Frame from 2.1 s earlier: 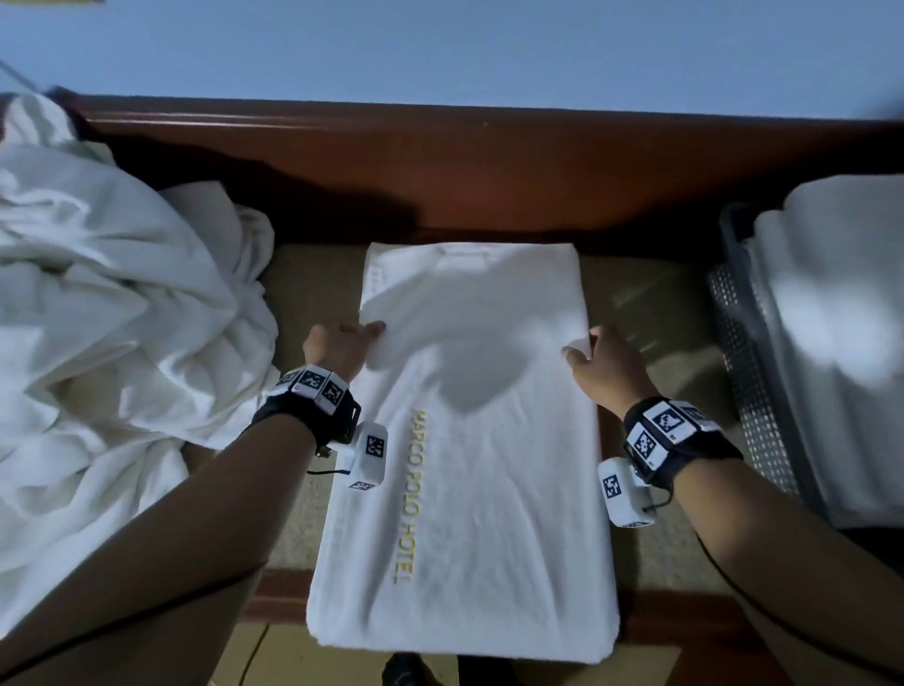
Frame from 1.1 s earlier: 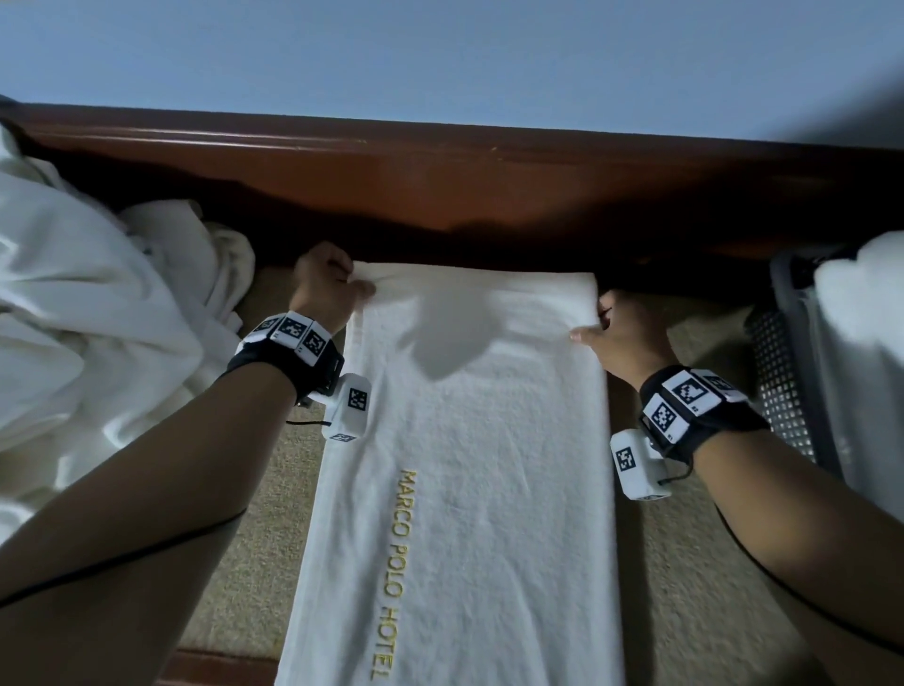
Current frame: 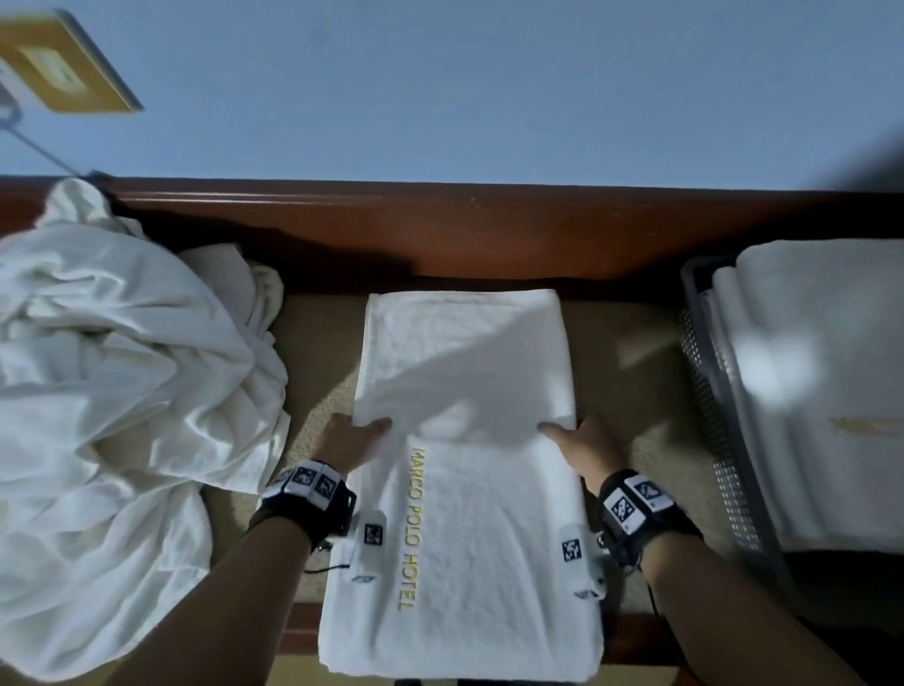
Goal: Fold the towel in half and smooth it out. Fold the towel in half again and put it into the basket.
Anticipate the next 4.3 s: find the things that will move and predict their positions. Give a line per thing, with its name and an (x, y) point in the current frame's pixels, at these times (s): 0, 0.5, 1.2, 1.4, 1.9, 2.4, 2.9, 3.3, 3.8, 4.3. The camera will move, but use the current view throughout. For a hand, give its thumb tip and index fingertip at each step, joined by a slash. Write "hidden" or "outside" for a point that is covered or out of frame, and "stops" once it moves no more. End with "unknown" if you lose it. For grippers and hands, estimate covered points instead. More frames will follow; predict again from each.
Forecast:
white towel with gold hotel lettering: (463, 474) (462, 443) (433, 470) (438, 509) (447, 521) (453, 512) (457, 490) stops
left hand: (394, 417)/(368, 433) (283, 216)/(303, 238) (268, 499)/(269, 496) (311, 634)/(305, 637) (326, 641)/(327, 656) (342, 604)/(328, 621) (351, 487)/(341, 482) (409, 561)/(399, 503) (377, 534)/(367, 475) (322, 654)/(365, 575)
right hand: (531, 422)/(559, 434) (657, 239)/(637, 262) (618, 483)/(612, 488) (579, 632)/(583, 654) (570, 645)/(581, 661) (572, 595)/(582, 584) (554, 485)/(566, 491) (497, 561)/(507, 504) (537, 545)/(556, 487) (592, 669)/(534, 585)

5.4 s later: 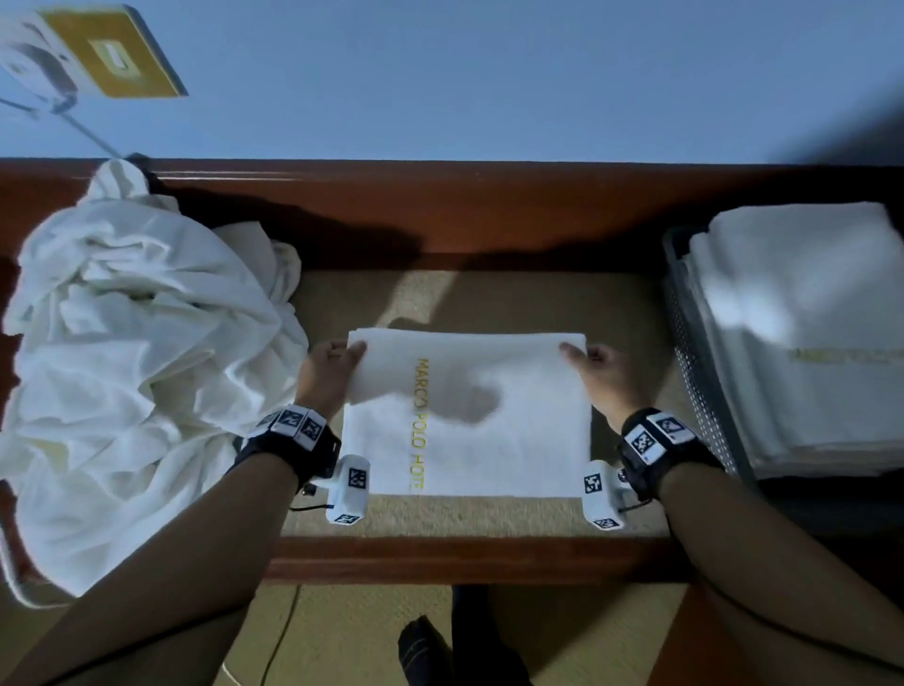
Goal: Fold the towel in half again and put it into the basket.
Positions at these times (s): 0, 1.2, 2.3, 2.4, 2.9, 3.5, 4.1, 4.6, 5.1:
white towel with gold hotel lettering: (468, 413) (471, 393) (466, 390) (466, 390) (466, 391) (466, 393) (510, 362) (586, 222) outside
left hand: (367, 342)/(362, 353) (379, 325)/(376, 339) (392, 417)/(377, 383) (430, 440)/(429, 396) (420, 381)/(417, 342) (381, 382)/(359, 384) (430, 358)/(401, 307) unknown
right hand: (561, 344)/(571, 364) (554, 327)/(561, 349) (526, 423)/(543, 380) (473, 454)/(478, 409) (488, 380)/(501, 333) (534, 381)/(570, 345) (551, 343)/(573, 319) (693, 274)/(705, 223) outside

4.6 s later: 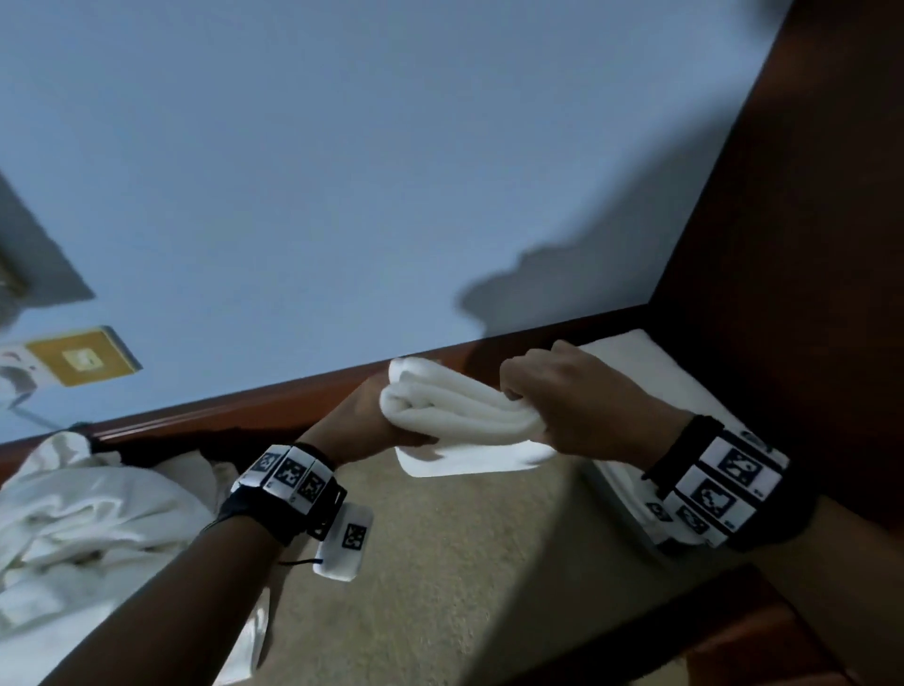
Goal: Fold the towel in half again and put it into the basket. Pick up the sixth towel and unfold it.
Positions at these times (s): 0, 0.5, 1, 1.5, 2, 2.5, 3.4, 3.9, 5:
white towel with gold hotel lettering: (463, 413) (588, 380) (660, 366) (641, 404) (651, 397) (645, 411) stops
right hand: (529, 426)/(520, 403) (677, 430)/(776, 327) (756, 404)/(750, 389) (729, 393)/(723, 408) (750, 392)/(748, 397) (772, 427)/(771, 452) (691, 491)/(691, 468) (770, 424)/(755, 432) (696, 470)/(708, 421)

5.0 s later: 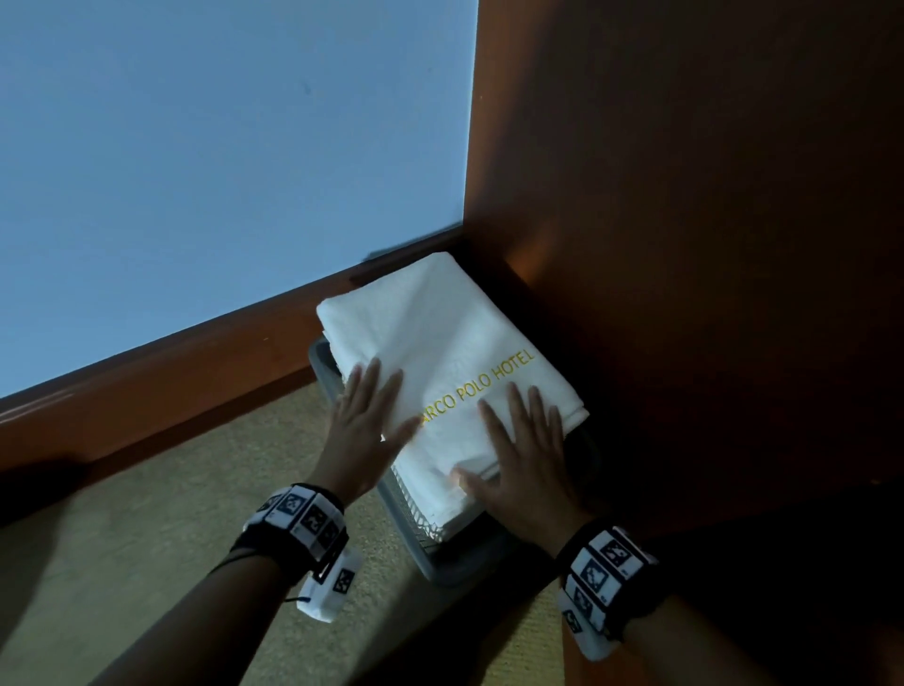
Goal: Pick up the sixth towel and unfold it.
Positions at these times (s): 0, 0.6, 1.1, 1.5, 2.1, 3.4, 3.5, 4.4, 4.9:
left hand: (418, 424)/(400, 369) (112, 622)/(114, 596) outside outside outside unknown
right hand: (460, 469)/(485, 397) (342, 552)/(353, 505) outside outside outside unknown

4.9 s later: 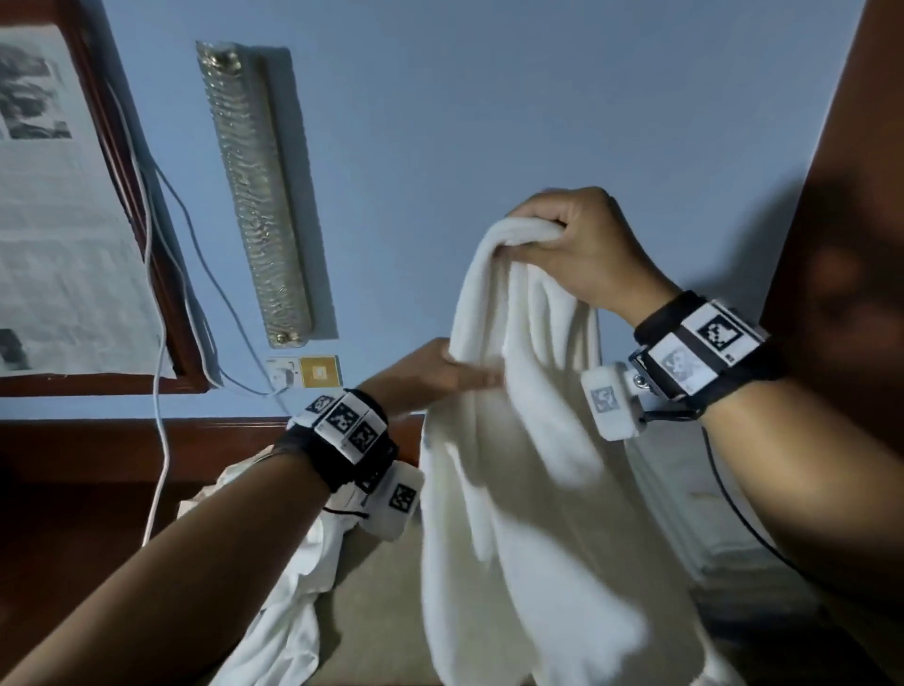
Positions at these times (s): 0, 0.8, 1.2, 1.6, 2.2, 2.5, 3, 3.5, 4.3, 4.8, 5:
large white towel: (537, 481) (507, 498) (497, 497) (483, 506) (462, 527) (452, 520) (482, 504) (467, 492) (445, 500) (478, 501) (489, 489)
left hand: (500, 382)/(502, 368) (442, 468)/(443, 464) (415, 397)/(440, 396) (488, 349)/(497, 339) (329, 354)/(352, 350) (284, 387)/(281, 380) (465, 362)/(449, 372) (391, 348)/(378, 366) (345, 354)/(338, 362) (488, 345)/(486, 322) (410, 398)/(409, 395)
right hand: (497, 252)/(501, 236) (567, 317)/(574, 306) (593, 339)/(591, 325) (509, 407)/(487, 356) (571, 483)/(595, 463) (619, 422)/(643, 434) (511, 391)/(546, 384) (538, 362)/(542, 374) (604, 402)/(598, 401) (487, 372)/(513, 380) (595, 315)/(612, 338)

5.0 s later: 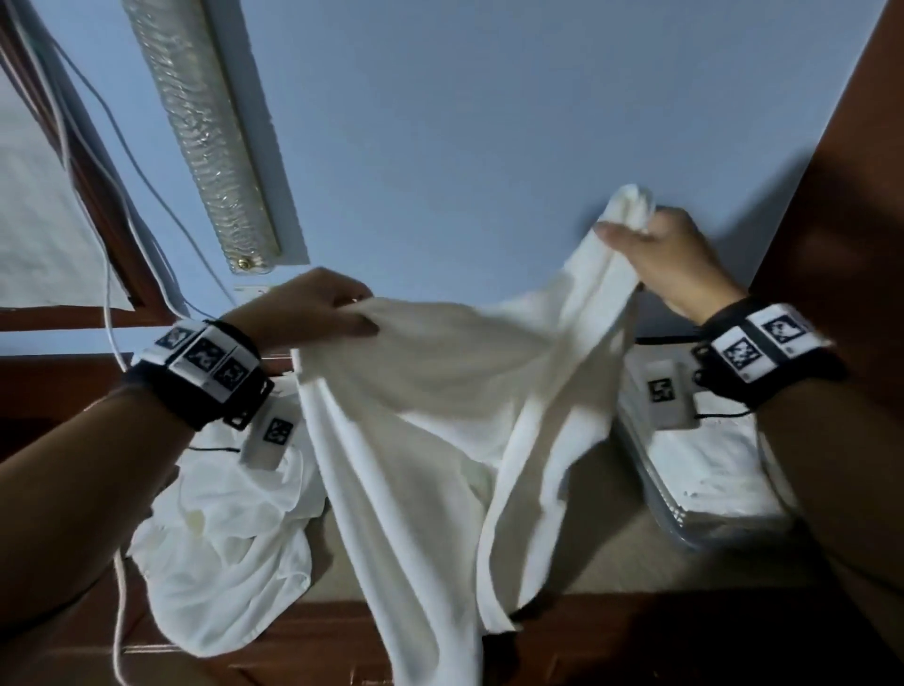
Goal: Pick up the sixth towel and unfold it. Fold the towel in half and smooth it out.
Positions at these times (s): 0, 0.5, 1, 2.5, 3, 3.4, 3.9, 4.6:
large white towel: (466, 431) (457, 431) (465, 405) (441, 457) (461, 459) (454, 459) (434, 447) (402, 434)
left hand: (378, 330)/(377, 327) (440, 321)/(426, 308) (290, 300)/(293, 312) (309, 273)/(303, 294) (404, 311)/(413, 319) (416, 330)/(428, 338) (391, 297)/(402, 295) (174, 285)/(188, 288)
right hand: (596, 228)/(615, 256) (496, 279)/(509, 285) (587, 217)/(599, 233) (544, 318)/(544, 308) (476, 351)/(462, 326) (439, 316)/(443, 323) (412, 339)/(432, 352) (607, 412)/(599, 392)

